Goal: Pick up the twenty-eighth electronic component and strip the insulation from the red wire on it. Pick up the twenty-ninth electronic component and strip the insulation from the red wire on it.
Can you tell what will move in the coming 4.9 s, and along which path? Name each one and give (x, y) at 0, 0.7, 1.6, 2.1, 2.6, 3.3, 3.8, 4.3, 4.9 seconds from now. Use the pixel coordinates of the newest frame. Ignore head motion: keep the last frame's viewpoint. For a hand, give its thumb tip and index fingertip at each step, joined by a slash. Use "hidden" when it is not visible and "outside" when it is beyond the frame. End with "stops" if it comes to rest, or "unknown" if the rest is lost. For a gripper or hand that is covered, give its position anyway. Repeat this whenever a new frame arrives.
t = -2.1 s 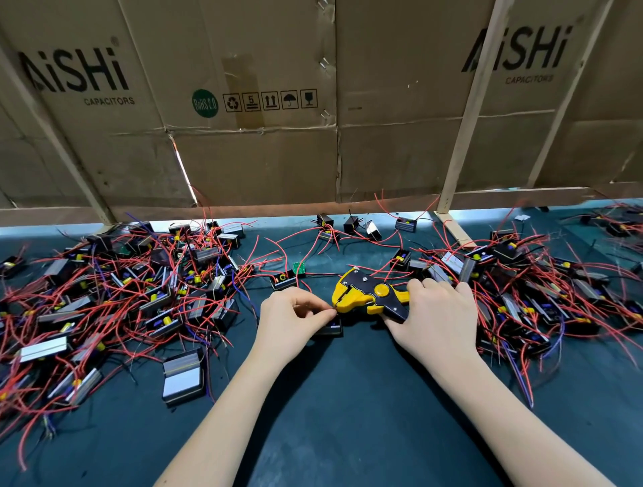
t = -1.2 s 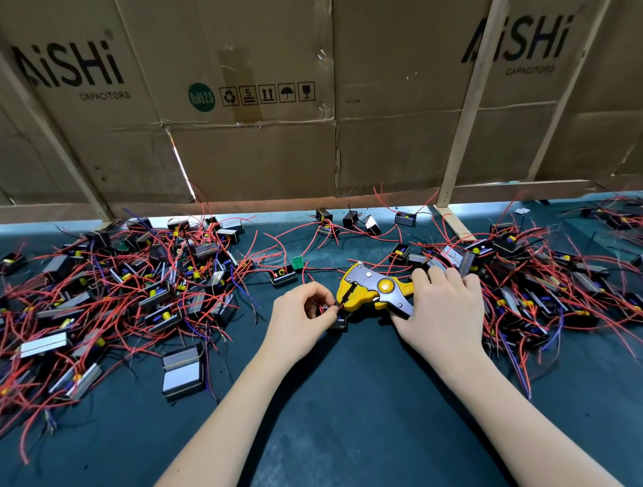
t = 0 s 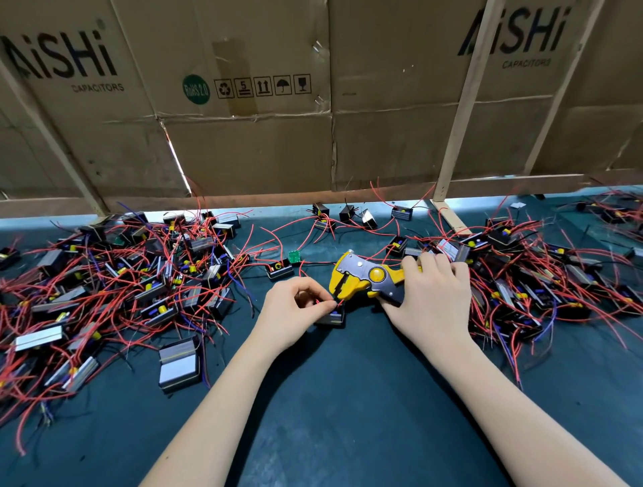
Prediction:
yellow and black wire stripper: (371, 278) (370, 282) (397, 261) (398, 248) (395, 248) (398, 242) (399, 244) (403, 249) (380, 260)
small black component with red wires: (332, 316) (334, 317) (326, 311) (218, 218) hidden hidden hidden hidden hidden
small black component with red wires: hidden hidden hidden hidden hidden hidden (157, 144) (340, 287) (337, 326)
left hand: (334, 305)/(330, 307) (335, 321)/(325, 299) (323, 321)/(321, 301) (213, 232)/(215, 208) (166, 178)/(162, 165) (175, 221)/(169, 216) (162, 150)/(153, 142) (329, 292)/(332, 275) (334, 313)/(316, 315)
right hand: (382, 296)/(414, 277) (388, 296)/(413, 283) (402, 278)/(434, 264) (371, 273)/(376, 280) (376, 271)/(367, 276) (382, 264)/(372, 277) (384, 261)/(371, 270) (372, 270)/(377, 288) (371, 284)/(397, 287)

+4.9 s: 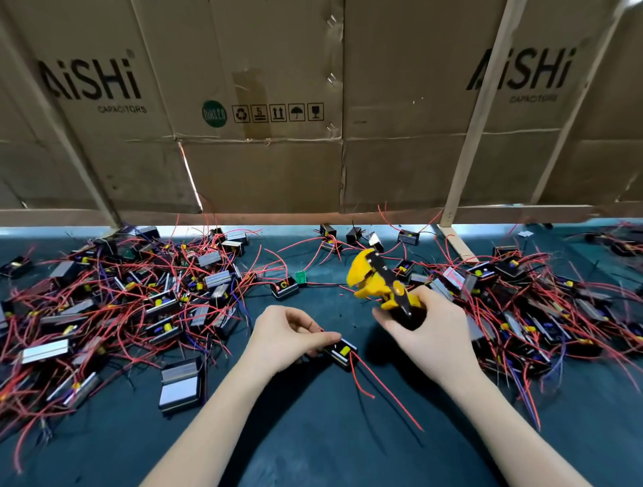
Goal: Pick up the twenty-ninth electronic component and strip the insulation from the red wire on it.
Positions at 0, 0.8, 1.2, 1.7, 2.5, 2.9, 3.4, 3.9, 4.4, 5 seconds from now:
yellow and black wire stripper: (386, 286) (391, 290) (394, 293) (381, 312) (383, 312) (384, 309) (393, 299) (379, 309) stops
small black component with red wires: (341, 351) (346, 350) (348, 377) (340, 358) (340, 359) (339, 354) (347, 359) (344, 357) stops
left hand: (339, 338)/(320, 339) (338, 329)/(334, 314) (355, 360)/(349, 343) (344, 346)/(328, 328) (340, 345)/(322, 324) (338, 346)/(335, 332) (349, 343)/(345, 345) (343, 340)/(338, 348) stops
right hand: (376, 310)/(403, 314) (401, 316)/(436, 296) (407, 319)/(439, 301) (400, 335)/(425, 313) (396, 342)/(426, 333) (385, 324)/(424, 325) (401, 320)/(434, 302) (395, 328)/(420, 312) (398, 334)/(424, 322) (394, 334)/(423, 328)

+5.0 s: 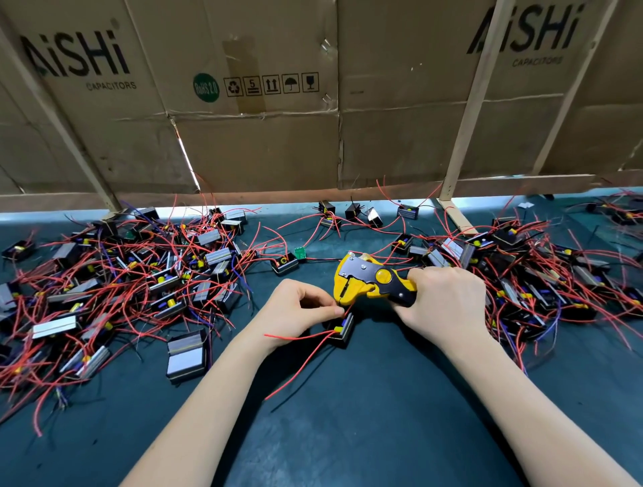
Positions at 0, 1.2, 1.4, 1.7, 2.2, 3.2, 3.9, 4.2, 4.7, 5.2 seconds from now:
yellow and black wire stripper: (377, 280) (369, 286) (375, 258) (376, 259) (401, 250) (432, 246) (433, 245) (432, 245) (432, 243) (427, 241)
left hand: (342, 314)/(338, 319) (334, 201)/(345, 199) (232, 226)/(237, 222) (239, 277)/(227, 265) (198, 248)/(203, 245) (188, 278)/(187, 260) (138, 283)/(139, 270) (108, 280)/(100, 272) (80, 253)/(35, 244) (113, 184)/(100, 178)
right hand: (393, 305)/(422, 297) (364, 305)/(387, 293) (355, 285)/(370, 290) (360, 283)/(370, 288) (382, 269)/(377, 277) (406, 254)/(392, 268) (406, 257)/(394, 268) (407, 258)/(394, 267) (405, 258)/(392, 268) (401, 256)/(390, 266)

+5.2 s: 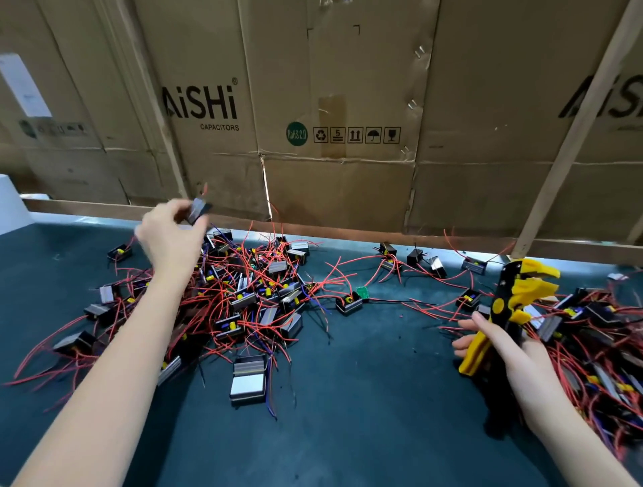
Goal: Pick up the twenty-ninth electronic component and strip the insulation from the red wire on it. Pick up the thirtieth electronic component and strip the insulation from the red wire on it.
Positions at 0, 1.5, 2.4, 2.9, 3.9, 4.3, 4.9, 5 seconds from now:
yellow and black wire stripper: (507, 307) (447, 333) (445, 337) (444, 332) (446, 331) (434, 351) (457, 316) (462, 312)
small black component with red wires: (196, 211) (379, 363) (379, 368) (378, 368) (372, 363) (478, 311) hidden hidden
left hand: (213, 211)/(203, 205) (391, 349)/(393, 354) (392, 353)/(392, 357) (395, 355)/(397, 361) (399, 388)/(394, 365) (493, 338)/(482, 326) (202, 214)/(192, 199) (174, 239)/(169, 230)
right hand: (477, 318)/(461, 325) (466, 355)/(501, 343) (462, 360)/(496, 353) (456, 354)/(490, 345) (455, 359)/(492, 343) (438, 368)/(468, 354) (438, 340)/(451, 349) (444, 334)/(449, 342)

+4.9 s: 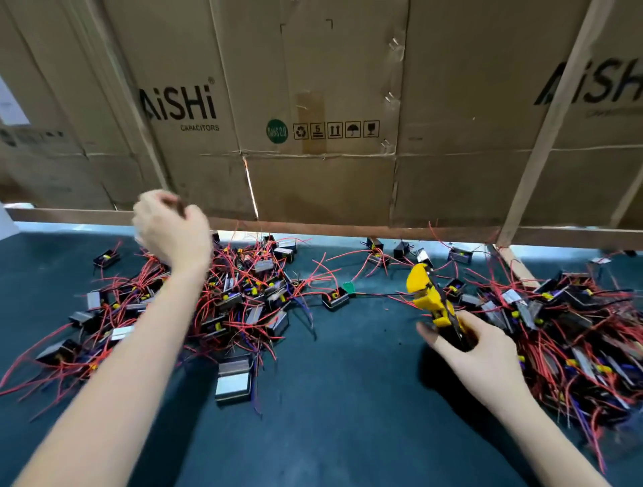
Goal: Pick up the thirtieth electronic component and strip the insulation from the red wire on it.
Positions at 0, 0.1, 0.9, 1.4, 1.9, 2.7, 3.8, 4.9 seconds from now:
yellow and black wire stripper: (437, 305) (441, 300) (453, 294) (443, 298) (446, 302) (424, 324) (436, 319) (426, 328)
small black component with red wires: hidden hidden hidden (342, 305) (366, 357) (368, 366) stops
left hand: (182, 215)/(171, 201) (157, 242)/(152, 233) (167, 259)/(156, 254) (328, 305)/(339, 292) (363, 345)/(362, 328) (377, 347)/(376, 341) (379, 351)/(381, 356) (377, 350)/(379, 357)
right hand: (419, 329)/(432, 337) (423, 323)/(430, 331) (431, 310)/(435, 322) (423, 318)/(435, 325) (429, 324)/(456, 334) (435, 356)/(468, 344) (437, 345)/(479, 337) (434, 361)/(468, 360)

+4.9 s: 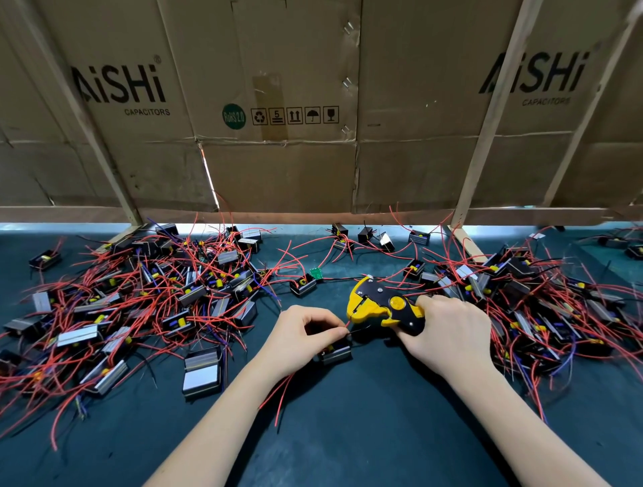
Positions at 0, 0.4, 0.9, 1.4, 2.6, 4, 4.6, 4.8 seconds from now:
yellow and black wire stripper: (390, 306) (389, 299) (374, 322) (393, 292) (431, 275) (418, 276) stops
small black component with red wires: (335, 350) (335, 350) (422, 293) hidden hidden hidden hidden hidden
black component with red and blue wires: hidden hidden hidden hidden hidden (423, 402) (422, 390) (419, 385)
left hand: (345, 331)/(347, 337) (344, 332)/(346, 337) (413, 273)/(416, 278) (350, 242)/(361, 233) (137, 283)/(143, 277) (413, 356)/(406, 358) (400, 341)/(406, 340) (394, 326)/(401, 333)
right hand: (398, 336)/(428, 331) (392, 320)/(427, 307) (380, 341)/(406, 318) (382, 308)/(399, 304) (400, 296)/(409, 302) (391, 300)/(395, 304) (391, 287)/(400, 307) (393, 284)/(404, 298)

